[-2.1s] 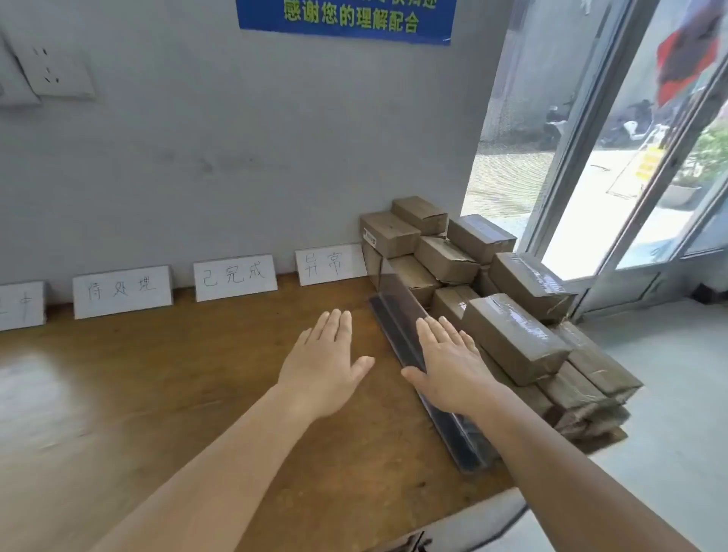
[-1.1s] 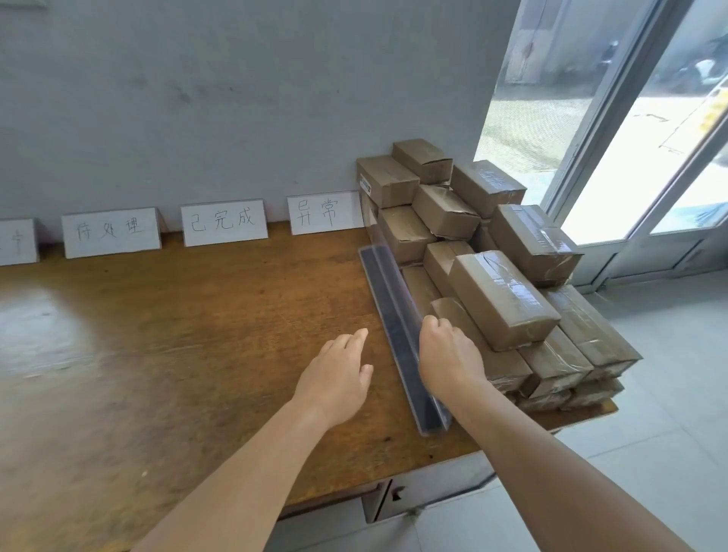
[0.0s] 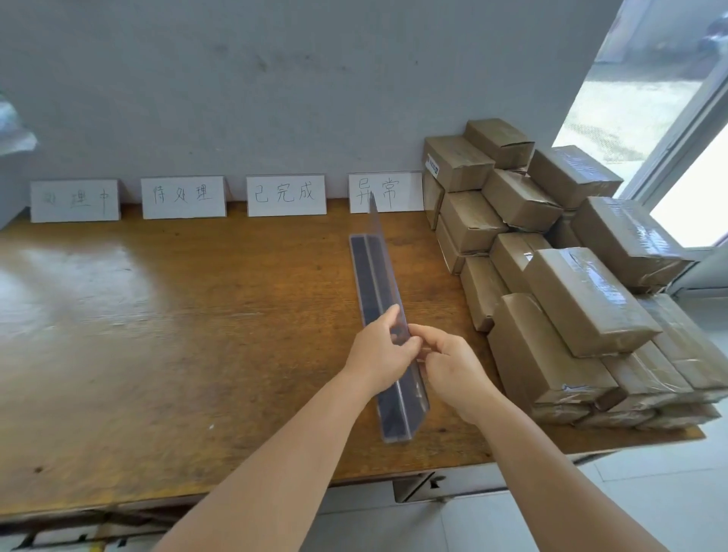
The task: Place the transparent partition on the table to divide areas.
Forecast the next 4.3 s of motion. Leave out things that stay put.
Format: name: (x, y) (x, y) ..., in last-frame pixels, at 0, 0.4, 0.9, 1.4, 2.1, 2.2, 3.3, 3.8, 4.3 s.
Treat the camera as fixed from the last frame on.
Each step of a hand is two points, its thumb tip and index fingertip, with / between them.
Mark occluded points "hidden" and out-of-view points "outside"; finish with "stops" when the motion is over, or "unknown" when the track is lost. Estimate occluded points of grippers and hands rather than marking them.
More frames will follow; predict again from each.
transparent partition with dark base strip: hidden hidden hidden (419, 317) (450, 292) (450, 288) (448, 282) stops
transparent partition with dark base strip: (386, 319) (383, 319) (383, 318) (378, 316) (385, 308) (385, 306) (376, 307) (371, 308) (343, 309)
left hand: (418, 335)/(394, 299) (408, 339)/(391, 297) (395, 327)/(377, 288) (386, 334)/(383, 287) (392, 318)/(390, 278) (392, 317)/(389, 278) (390, 308)/(383, 279) (379, 309)/(372, 281) (334, 320)/(333, 285)
right hand: (425, 352)/(403, 322) (415, 346)/(402, 321) (418, 357)/(414, 306) (454, 364)/(453, 303) (488, 326)/(485, 284) (485, 325)/(484, 281) (409, 316)/(413, 279) (388, 320)/(389, 291) (393, 349)/(383, 295)

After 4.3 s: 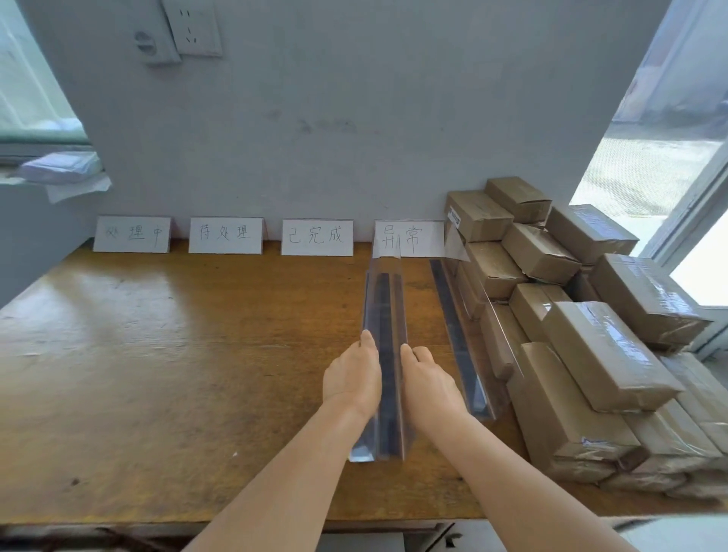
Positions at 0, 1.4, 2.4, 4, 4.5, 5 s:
transparent partition with dark base strip: (392, 347) (380, 325) (388, 323) stops
transparent partition with dark base strip: (369, 347) (324, 338) (313, 340) (152, 351) stops
left hand: (360, 356)/(360, 323) (329, 347)/(328, 312) (317, 349)/(316, 316) (141, 368)/(159, 323) (149, 358)/(159, 317) (149, 363)/(161, 322)
right hand: (414, 389)/(406, 336) (388, 343)/(393, 310) (336, 346)/(342, 315) (232, 354)/(240, 315) (223, 329)/(234, 319) (234, 349)/(244, 302)

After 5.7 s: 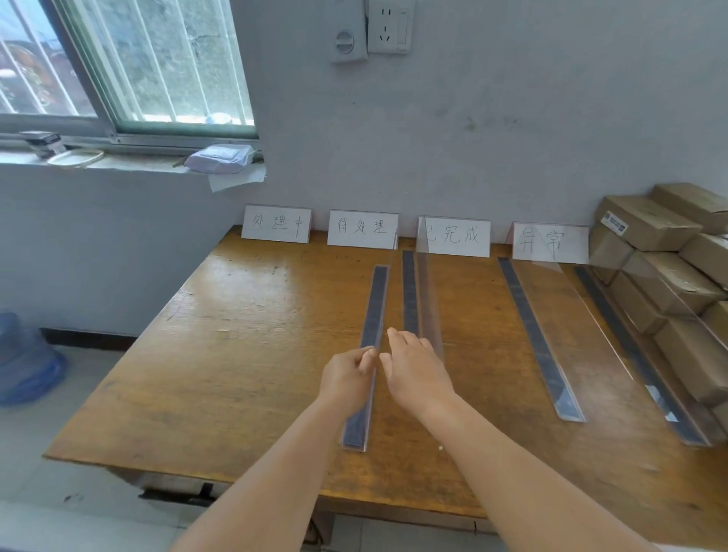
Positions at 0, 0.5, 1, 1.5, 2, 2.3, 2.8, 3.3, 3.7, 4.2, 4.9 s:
transparent partition with dark base strip: hidden (374, 322) (281, 350) (269, 329) (281, 304) (284, 305) (286, 303) (275, 292) stops
transparent partition with dark base strip: (369, 347) (356, 341) (238, 345) (207, 336) (194, 323) (194, 322) (194, 325) (187, 324) (146, 295) (92, 269) (132, 293)
left hand: (372, 348)/(378, 348) (332, 359)/(345, 369) (211, 362)/(234, 345) (192, 367)/(200, 312) (196, 346)/(199, 299) (199, 343)/(202, 299) (202, 334)/(205, 300) (175, 345)/(195, 315) (106, 329)/(140, 285) (39, 313)/(62, 278) (121, 273)/(130, 249)
right hand: (383, 347)/(389, 322) (372, 367)/(372, 339) (294, 377)/(289, 324) (282, 349)/(280, 312) (289, 316)/(288, 289) (294, 318)/(294, 288) (295, 321)/(296, 288) (226, 312)/(236, 288) (188, 289)/(155, 247) (135, 255)/(131, 267) (152, 247)/(159, 259)

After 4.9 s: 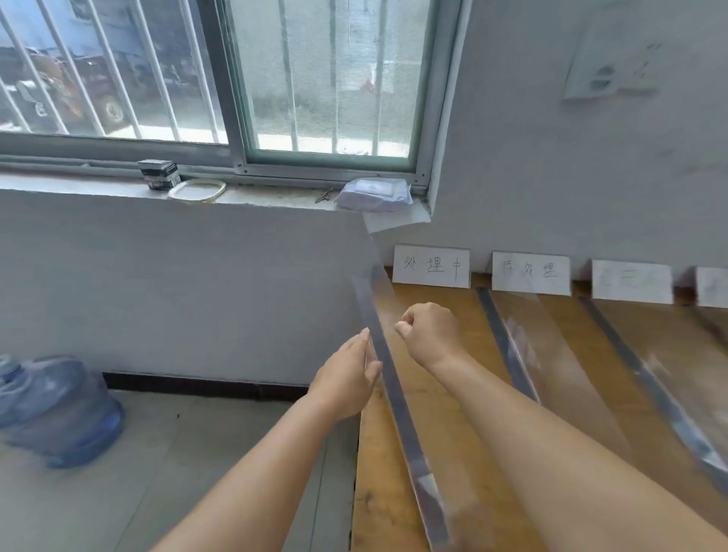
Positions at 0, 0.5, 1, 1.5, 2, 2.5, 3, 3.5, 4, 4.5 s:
transparent partition with dark base strip: (398, 381) (431, 430) (420, 412) (409, 383) (408, 378) (407, 379) (408, 375) (408, 375) (408, 375) hidden
left hand: (380, 355)/(368, 320) (427, 371)/(425, 361) (415, 359)/(408, 344) (404, 344)/(400, 327) (404, 342)/(398, 322) (406, 349)/(397, 330) (421, 364)/(400, 327) (498, 397)/(490, 338) outside outside
right hand: (401, 319)/(404, 331) (430, 367)/(413, 377) (414, 439)/(414, 374) (398, 423)/(406, 367) (389, 410)/(403, 365) (389, 415)/(401, 373) (427, 404)/(447, 356) (521, 409)/(546, 356) outside outside

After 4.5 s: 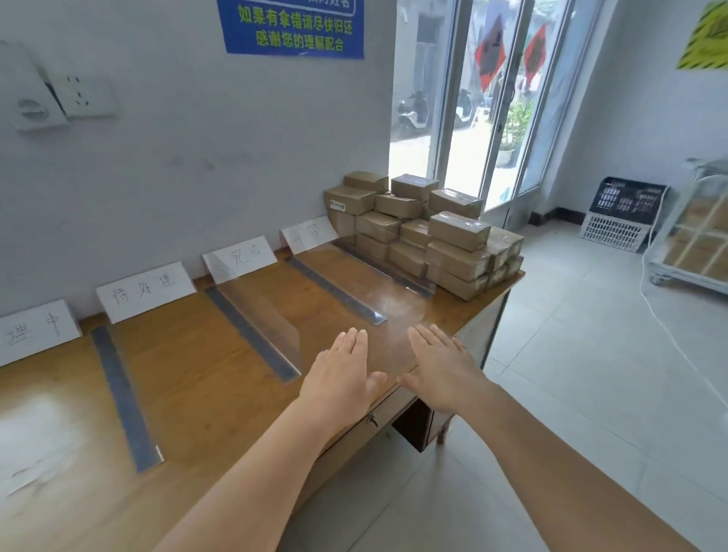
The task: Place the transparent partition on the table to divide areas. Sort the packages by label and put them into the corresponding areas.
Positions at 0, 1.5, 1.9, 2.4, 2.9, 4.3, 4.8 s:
cardboard box with green note: (458, 230) (454, 223) (449, 198) (433, 201) (447, 208) (469, 229) (469, 229)
cardboard box with pink note: (455, 203) (455, 203) (455, 203) (455, 203) (453, 200) (456, 180) (448, 178)
left hand: (385, 365)/(365, 319) (456, 230)/(437, 215) (452, 213)/(427, 217) (457, 210)/(425, 198) (463, 212)/(426, 204) (464, 183)/(453, 163) (464, 169)/(454, 166)
right hand: (394, 369)/(408, 317) (460, 236)/(464, 209) (463, 194)/(457, 192) (456, 203)/(447, 203) (453, 206)/(467, 184) (478, 156)/(469, 159) (473, 178)/(470, 170)

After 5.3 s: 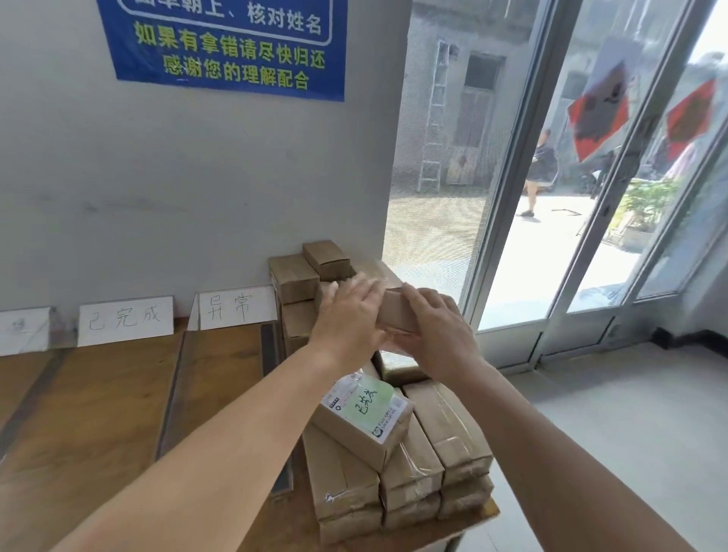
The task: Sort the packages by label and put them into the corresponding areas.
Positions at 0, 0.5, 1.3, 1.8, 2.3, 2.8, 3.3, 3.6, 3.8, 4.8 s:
cardboard box with green note: (362, 414) (358, 408) (329, 363) (187, 345) outside (23, 353) (66, 351) (70, 344) (67, 341) outside
cardboard box with pink note: (392, 311) (393, 337) (377, 335) (259, 319) (57, 342) (78, 339) (113, 343) (115, 336) (114, 334) (34, 380)
left hand: (390, 321)/(381, 267) (353, 403)/(289, 377) (320, 369)/(307, 350) (182, 357)/(155, 335) outside (34, 397)/(40, 345) (68, 384)/(79, 355) (74, 371)/(83, 348) (70, 372)/(80, 341) (145, 481)/(142, 405)
right hand: (389, 327)/(405, 275) (418, 331)/(416, 327) (399, 337)/(391, 338) (287, 333)/(277, 321) (100, 348)/(121, 323) (96, 376)/(120, 333) (133, 376)/(131, 350) (127, 368)/(122, 344) (122, 370)/(124, 332) (152, 479)/(188, 391)

